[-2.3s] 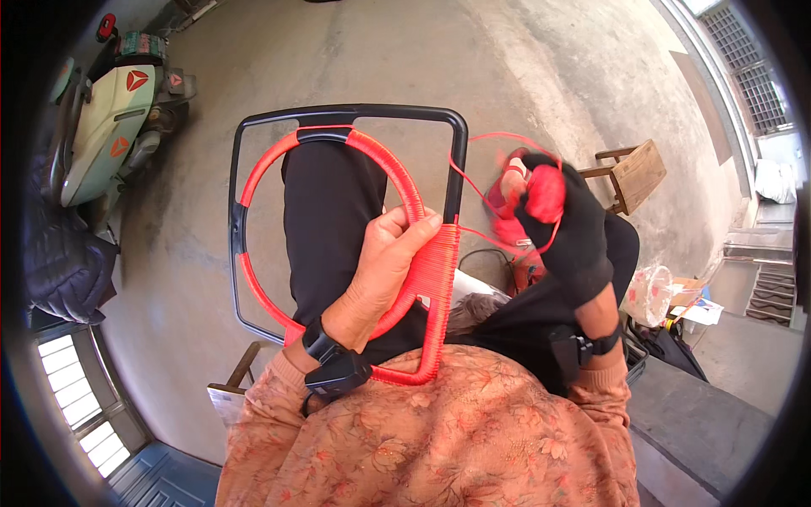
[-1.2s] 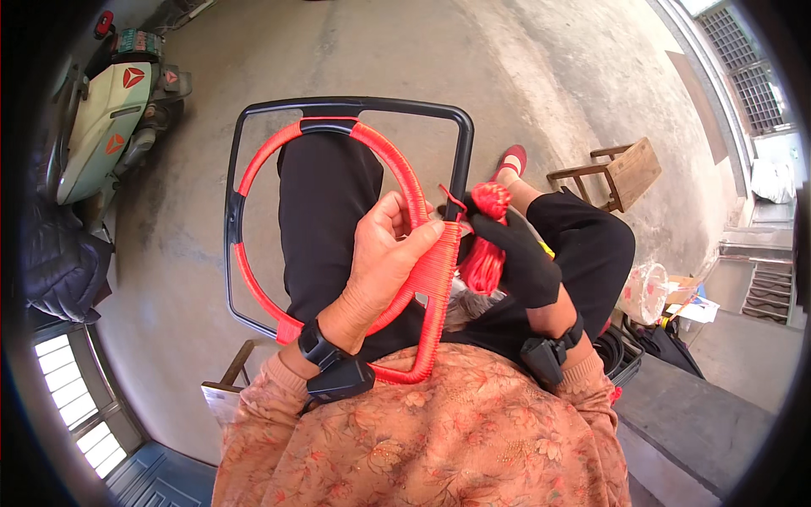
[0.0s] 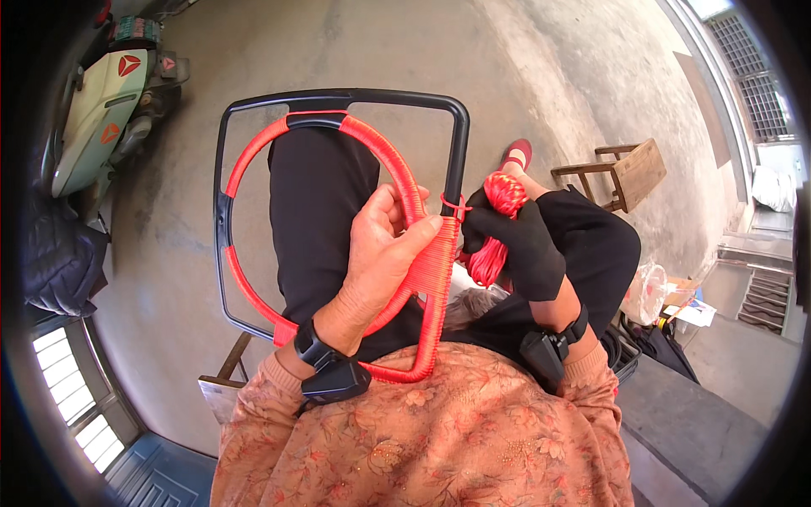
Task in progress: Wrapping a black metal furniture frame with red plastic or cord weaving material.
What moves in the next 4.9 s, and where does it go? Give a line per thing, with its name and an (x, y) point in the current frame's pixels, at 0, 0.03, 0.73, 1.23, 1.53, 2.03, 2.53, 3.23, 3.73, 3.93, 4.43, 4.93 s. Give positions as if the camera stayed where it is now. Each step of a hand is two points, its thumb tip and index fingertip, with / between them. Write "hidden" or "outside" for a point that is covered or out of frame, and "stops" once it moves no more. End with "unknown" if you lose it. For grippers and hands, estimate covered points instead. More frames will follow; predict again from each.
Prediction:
bundle of red plastic cord: (495, 226) (496, 225) (534, 226) (551, 216) (548, 171) (491, 239) (454, 112) (469, 145) (656, 277) (601, 244) (498, 245) (524, 251)
left hand: (438, 221)/(427, 195) (438, 220)/(428, 195) (443, 216)/(445, 216) (445, 216)/(441, 219) (448, 220)/(443, 204) (444, 214)/(442, 211) (433, 205)/(411, 170) (451, 216)/(454, 202) (438, 206)/(432, 184) (444, 208)/(437, 186) (440, 210)/(441, 197) (444, 214)/(442, 206)
right hand: (472, 219)/(468, 217) (470, 220)/(468, 218) (554, 191)/(536, 187) (563, 169)/(536, 172) (551, 156)/(541, 133) (482, 220)/(477, 236) (503, 142)/(495, 105) (517, 176)/(510, 162) (690, 260)/(673, 241) (596, 256)/(610, 221) (483, 243)/(482, 220) (478, 255)/(494, 240)

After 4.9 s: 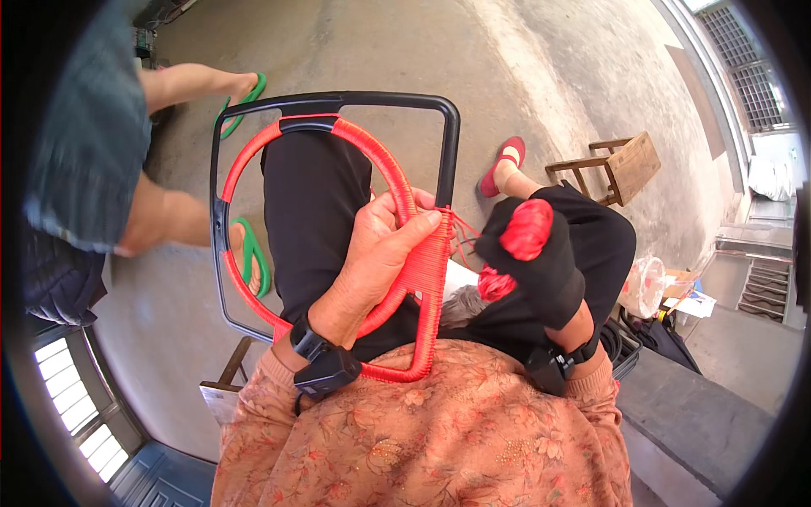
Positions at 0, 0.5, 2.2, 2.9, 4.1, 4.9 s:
bundle of red plastic cord: (517, 246) (516, 277) (620, 252) (516, 240) (473, 132) (477, 157)
left hand: (437, 212)/(435, 204) (425, 199)/(429, 195) (439, 209)/(437, 206) (433, 200)/(438, 186) (444, 205)/(424, 171) (443, 204)/(446, 197)
right hand: (471, 251)/(486, 236) (523, 252)/(495, 248) (624, 246)/(626, 221) (488, 242)/(496, 238) (492, 165)/(486, 121) (498, 176)/(491, 163)

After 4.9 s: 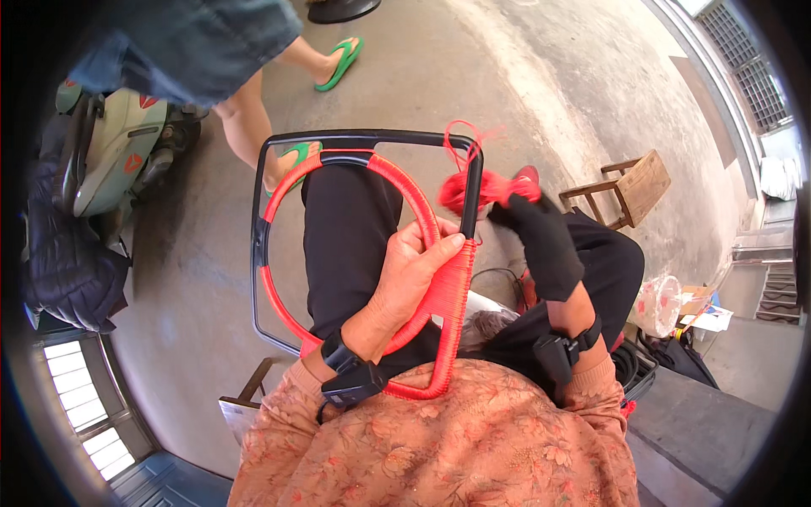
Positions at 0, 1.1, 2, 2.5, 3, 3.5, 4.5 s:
bundle of red plastic cord: (488, 190) (529, 262) (567, 270) (439, 203) (482, 190) (557, 234) (530, 258)
left hand: (456, 235)/(459, 228) (453, 237)/(452, 225) (450, 231)/(452, 231) (449, 230)/(436, 209) (447, 226)/(447, 209) (464, 242)/(469, 244) (459, 236)/(460, 234)
right hand: (507, 207)/(501, 195) (506, 252)/(508, 250) (598, 249)/(574, 230) (466, 227)/(460, 203) (498, 193)/(501, 171) (584, 247)/(582, 220) (530, 223)/(523, 244)

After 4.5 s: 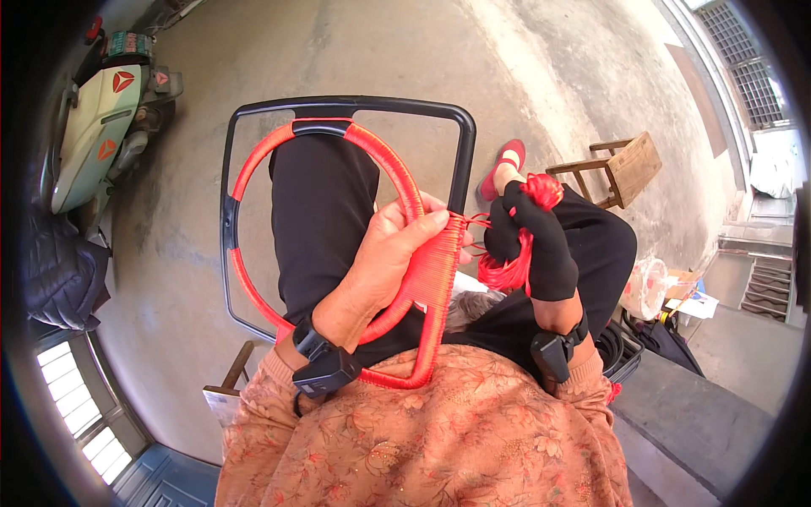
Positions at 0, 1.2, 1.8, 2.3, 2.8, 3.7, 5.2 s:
bundle of red plastic cord: (522, 238) (433, 133) (613, 240) (500, 230) (546, 259) (429, 175) (522, 231)
left hand: (445, 213)/(446, 211) (441, 205)/(440, 183) (443, 207)/(442, 207) (443, 205)/(439, 198) (446, 213)/(446, 209) (435, 202)/(423, 185) (448, 209)/(444, 214)
right hand: (522, 201)/(514, 223) (478, 169)/(470, 134) (611, 247)/(640, 216) (491, 201)/(472, 193) (522, 237)/(513, 239) (452, 184)/(434, 155) (522, 210)/(506, 186)

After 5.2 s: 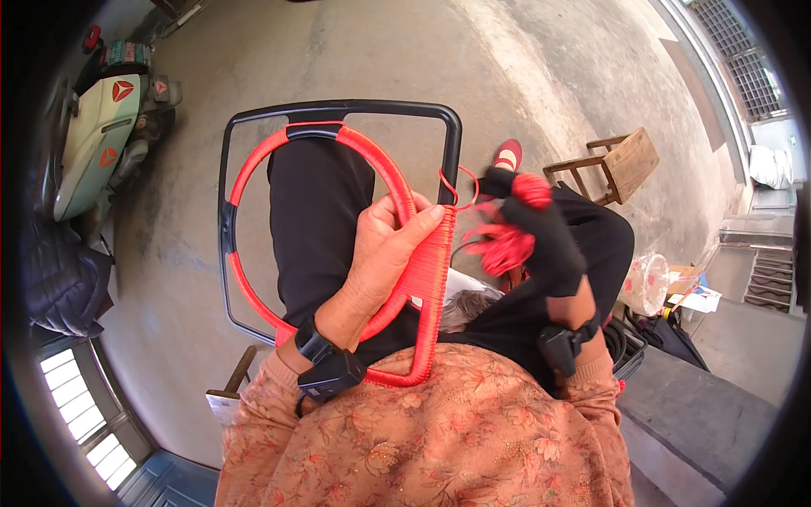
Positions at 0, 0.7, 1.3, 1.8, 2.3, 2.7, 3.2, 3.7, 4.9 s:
black metal frame with red-wrapped ring: (338, 236) (339, 234) (340, 236) (347, 234) (413, 189) (559, 153) (505, 201) (432, 178) (426, 165)
bundle of red plastic cord: (513, 228) (531, 228) (482, 246) (609, 274) (581, 278) (583, 282) (583, 283) (570, 284) (539, 289)
left hand: (437, 208)/(434, 213) (440, 206)/(441, 204) (444, 217)/(442, 224) (446, 207)/(448, 222) (505, 244)/(489, 239) (623, 305)/(595, 211) (550, 301)/(538, 183) (451, 247)/(440, 203) (462, 230)/(437, 181)
right hand: (512, 207)/(496, 184) (549, 180)/(536, 200) (458, 219)/(462, 236) (625, 247)/(616, 226) (582, 247)/(583, 237) (588, 252)/(586, 243) (588, 255)/(587, 243) (571, 257)/(575, 243) (521, 275)/(534, 254)

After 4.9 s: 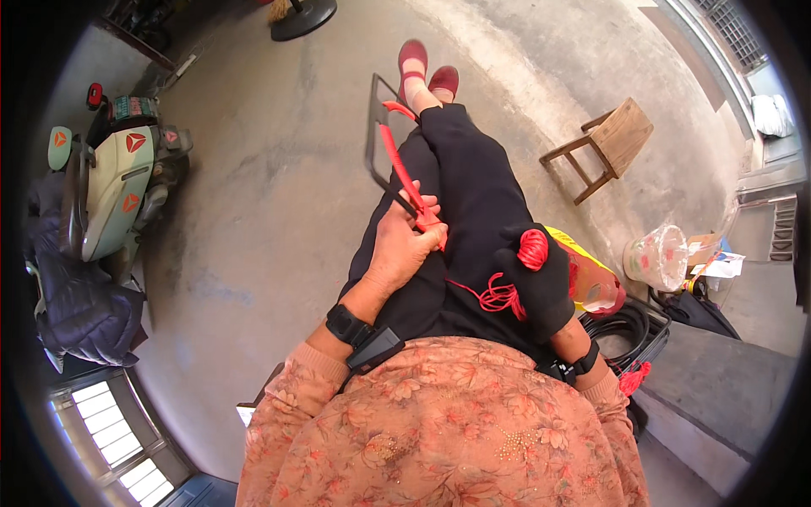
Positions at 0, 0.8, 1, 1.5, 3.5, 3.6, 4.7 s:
black metal frame with red-wrapped ring: (400, 171) (429, 161) (429, 161) (414, 160) stops
bundle of red plastic cord: (520, 269) (447, 291) (289, 272) (409, 190) (445, 231) (445, 231) (449, 223)
left hand: (440, 224)/(414, 184) (439, 305)/(446, 279) (257, 296)/(283, 245) (400, 203)/(394, 188) (376, 274)/(387, 270) (377, 274)/(388, 270) (364, 298)/(377, 308)
right hand: (499, 257)/(509, 235) (464, 311)/(436, 227) (546, 352)/(462, 317) (437, 209)/(429, 177) (437, 240)/(437, 205) (435, 239)/(436, 205) (438, 221)/(436, 195)

